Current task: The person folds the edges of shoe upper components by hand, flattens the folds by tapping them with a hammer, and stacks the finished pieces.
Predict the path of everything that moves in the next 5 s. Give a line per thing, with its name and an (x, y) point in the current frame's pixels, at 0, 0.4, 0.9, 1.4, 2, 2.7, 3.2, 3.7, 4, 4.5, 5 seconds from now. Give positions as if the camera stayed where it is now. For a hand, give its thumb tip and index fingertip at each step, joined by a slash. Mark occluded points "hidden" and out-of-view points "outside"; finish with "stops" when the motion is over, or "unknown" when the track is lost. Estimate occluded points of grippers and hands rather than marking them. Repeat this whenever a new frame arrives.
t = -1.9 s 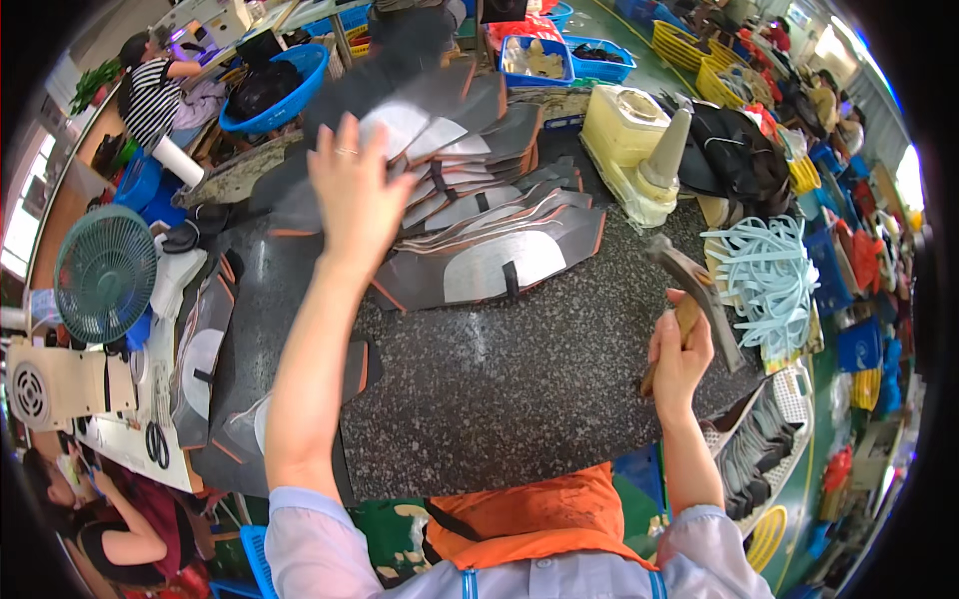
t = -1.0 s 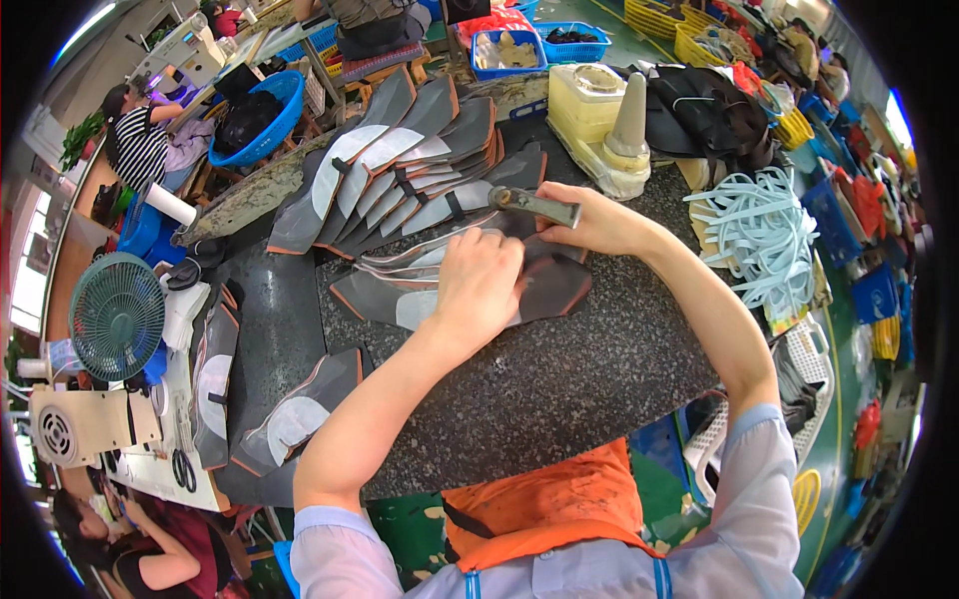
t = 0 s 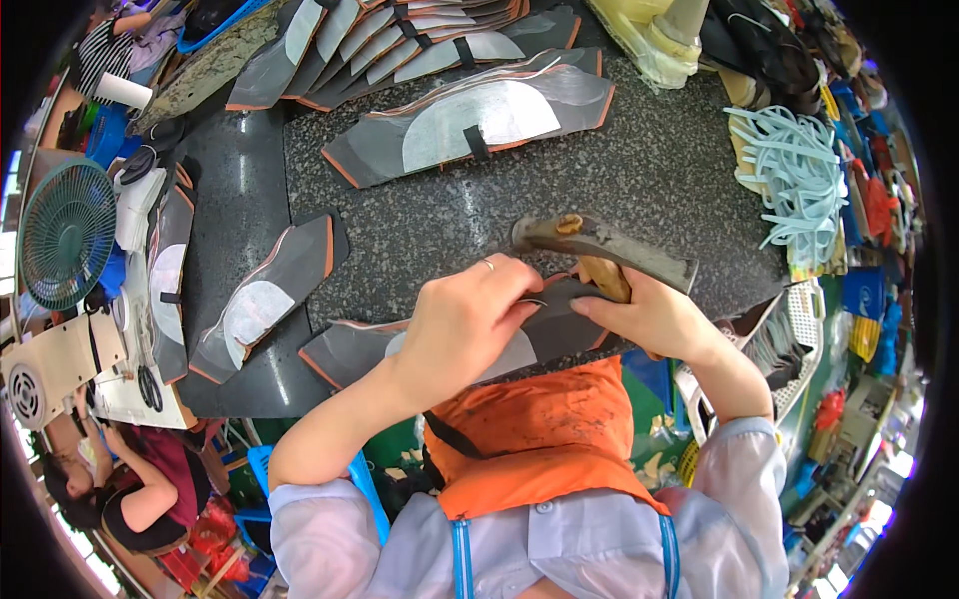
hammer with wooden handle: (602, 262) (609, 266) (646, 288) (628, 291) (634, 275) (625, 280) (623, 248) (601, 254) (577, 285) (541, 334) (501, 336)
gray shoe upper with white patch: (465, 341) (475, 343) (482, 332) (483, 336) (483, 342) (545, 299) (543, 275) (526, 285) (523, 293) (507, 300) (486, 311)
left hand: (527, 309)/(526, 289) (523, 297)/(526, 289) (546, 286)/(550, 266) (528, 298)/(532, 290) (511, 296)/(489, 294) (529, 294)/(543, 272) (524, 274)/(529, 255) (497, 294)/(508, 275) (482, 307)/(485, 291) (452, 319)/(455, 310) (410, 352)/(413, 342)
right hand: (576, 306)/(568, 256) (579, 318)/(574, 266) (645, 310)/(644, 284) (630, 300)/(639, 281) (619, 289)/(633, 276) (614, 282)/(628, 264) (613, 261)/(619, 247) (584, 268)/(588, 251) (566, 281)/(561, 263) (546, 326)/(547, 306) (500, 334)/(512, 316)

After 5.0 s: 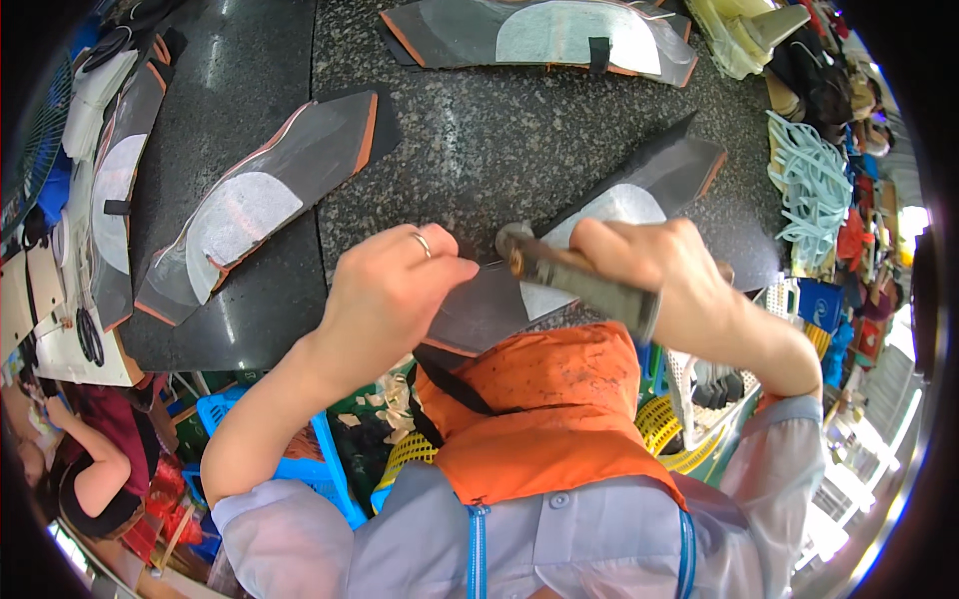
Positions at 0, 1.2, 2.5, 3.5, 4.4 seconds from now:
hammer with wooden handle: (581, 279) (778, 197) (627, 45) (662, 271) (678, 277)
gray shoe upper with white patch: (587, 247) (599, 219) outside stops
gray shoe upper with white patch: (574, 37) (574, 37) (355, 417) (545, 345) (552, 294)
gray shoe upper with white patch: hidden hidden (531, 53) (600, 23) (600, 23)
left hand: (457, 288)/(464, 276) (586, 266)/(613, 170) (423, 449)/(439, 382) (606, 293)/(592, 281) (595, 263)/(605, 248)
right hand: (580, 276)/(599, 258) (756, 170)/(767, 150) (645, 67)/(654, 54) (672, 299)/(665, 268) (683, 291)/(700, 271)

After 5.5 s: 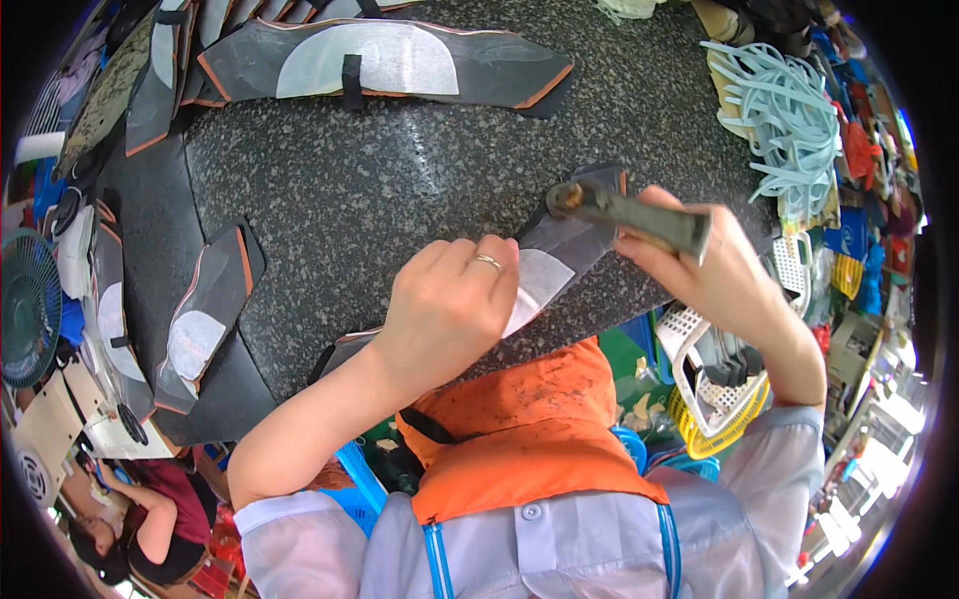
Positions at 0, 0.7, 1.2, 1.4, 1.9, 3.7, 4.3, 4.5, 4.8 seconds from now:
hammer with wooden handle: (632, 219) (604, 240) (581, 264) (560, 284) (493, 342) (658, 167) (664, 137) (667, 149) (597, 239)
gray shoe upper with white patch: (494, 292) (492, 289) (481, 307) (476, 311) (458, 323) (391, 199) (170, 16) stops
gray shoe upper with white patch: (367, 61) (367, 61) (367, 61) (367, 61) (367, 61) (367, 61) (332, 91) (181, 408) (400, 363)
left hand: (498, 273)/(503, 258) (478, 256)/(483, 237) (440, 299)/(444, 275) (427, 309)/(431, 294) (383, 346)/(384, 336) (374, 275)/(330, 170) (457, 103)/(448, 66) (348, 346)/(303, 319) (492, 298)/(485, 281)
right hand: (633, 262)/(642, 233) (609, 262)/(618, 234) (574, 287)/(582, 258) (557, 308)/(561, 275) (494, 353)/(502, 322) (611, 160)/(636, 125) (628, 147)/(640, 119) (630, 160)/(644, 130) (599, 252)/(597, 203)

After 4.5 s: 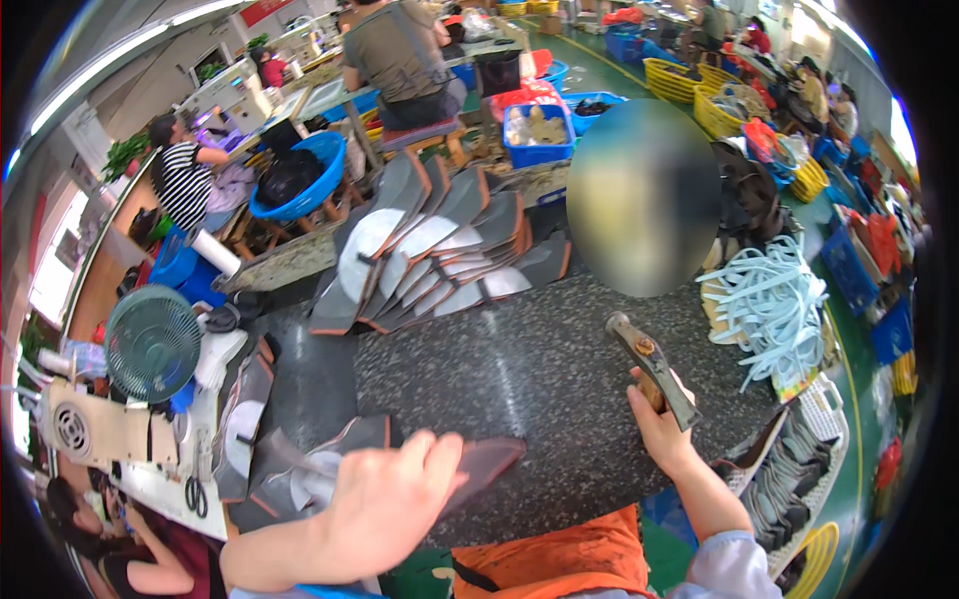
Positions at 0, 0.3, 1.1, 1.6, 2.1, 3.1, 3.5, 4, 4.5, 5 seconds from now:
hammer with wooden handle: (652, 377) (603, 436) (605, 464) (585, 478) (627, 426) (612, 443) (582, 463) (530, 509) (515, 522) (515, 519)
gray shoe upper with white patch: (367, 479) (481, 514) (492, 502) (504, 506) (535, 477) (534, 467) (512, 481) (490, 489) (488, 498) (479, 500)
left hand: (461, 480)/(446, 460) (543, 484)/(540, 474) (525, 476)/(527, 469) (514, 483)/(508, 481) (530, 468)/(537, 454) (513, 467)/(519, 454) (488, 486)/(489, 476) (457, 510)/(459, 502) (435, 529)/(435, 518) (426, 540)/(421, 530)
right hand: (629, 390)/(637, 369) (599, 446)/(593, 419) (609, 467)/(609, 449) (591, 478)/(591, 458) (611, 446)/(614, 429) (587, 454)/(589, 439) (560, 475)/(559, 461) (523, 507)/(522, 488) (498, 524)/(499, 509) (490, 529)/(489, 512)

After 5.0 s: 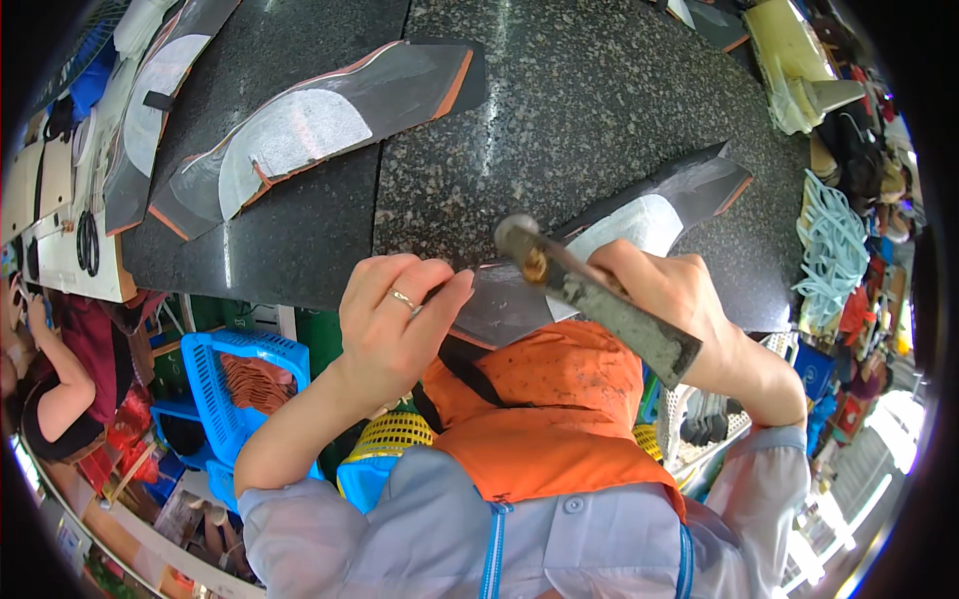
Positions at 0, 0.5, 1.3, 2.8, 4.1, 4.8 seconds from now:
hammer with wooden handle: (596, 294) (710, 221) (671, 200) (723, 194) stops
gray shoe upper with white patch: (604, 252) (609, 251) (603, 232) outside stops
left hand: (451, 293)/(462, 276) (562, 340)/(576, 297) (599, 290)/(621, 214) (271, 112)/(256, 59) (320, 97)/(312, 68) (323, 98)/(315, 67)
right hand: (590, 305)/(606, 276) (673, 257)/(673, 214) (699, 219)/(712, 187) (702, 277)/(712, 268) (733, 342)/(735, 321) (730, 314)/(726, 314)

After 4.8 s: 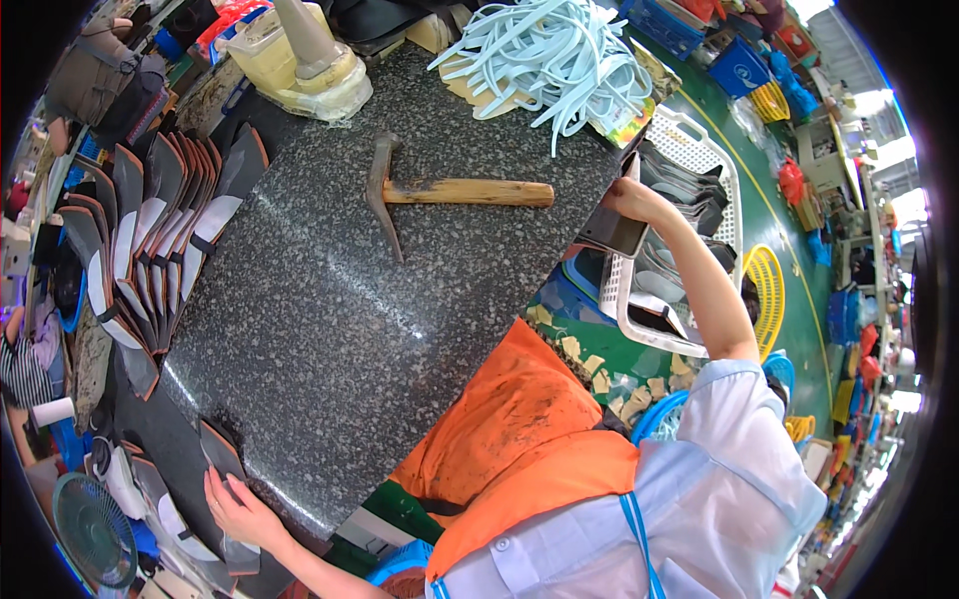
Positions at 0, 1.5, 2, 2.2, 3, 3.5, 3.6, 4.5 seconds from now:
hammer with wooden handle: (435, 192) (452, 162) (465, 278) (456, 275) (385, 348) (401, 345) (432, 355) (479, 406)
gray shoe upper with white patch: (232, 502) (342, 493) (348, 435) (345, 435) (360, 455) (361, 419) (362, 412) (367, 348)
left hand: (226, 479)/(210, 469) (338, 451)/(345, 438) (355, 365)/(350, 346) (354, 366)/(350, 347) (377, 374)/(377, 353) (350, 357)/(357, 343) (344, 350)/(347, 333) (340, 336)/(338, 317)
right hand: (598, 198)/(602, 196) (461, 185)/(444, 155) (446, 318)/(428, 302) (427, 323)/(421, 303) (377, 367)/(365, 341) (446, 389)/(446, 363) (485, 408)/(483, 385) (543, 438)/(535, 416)

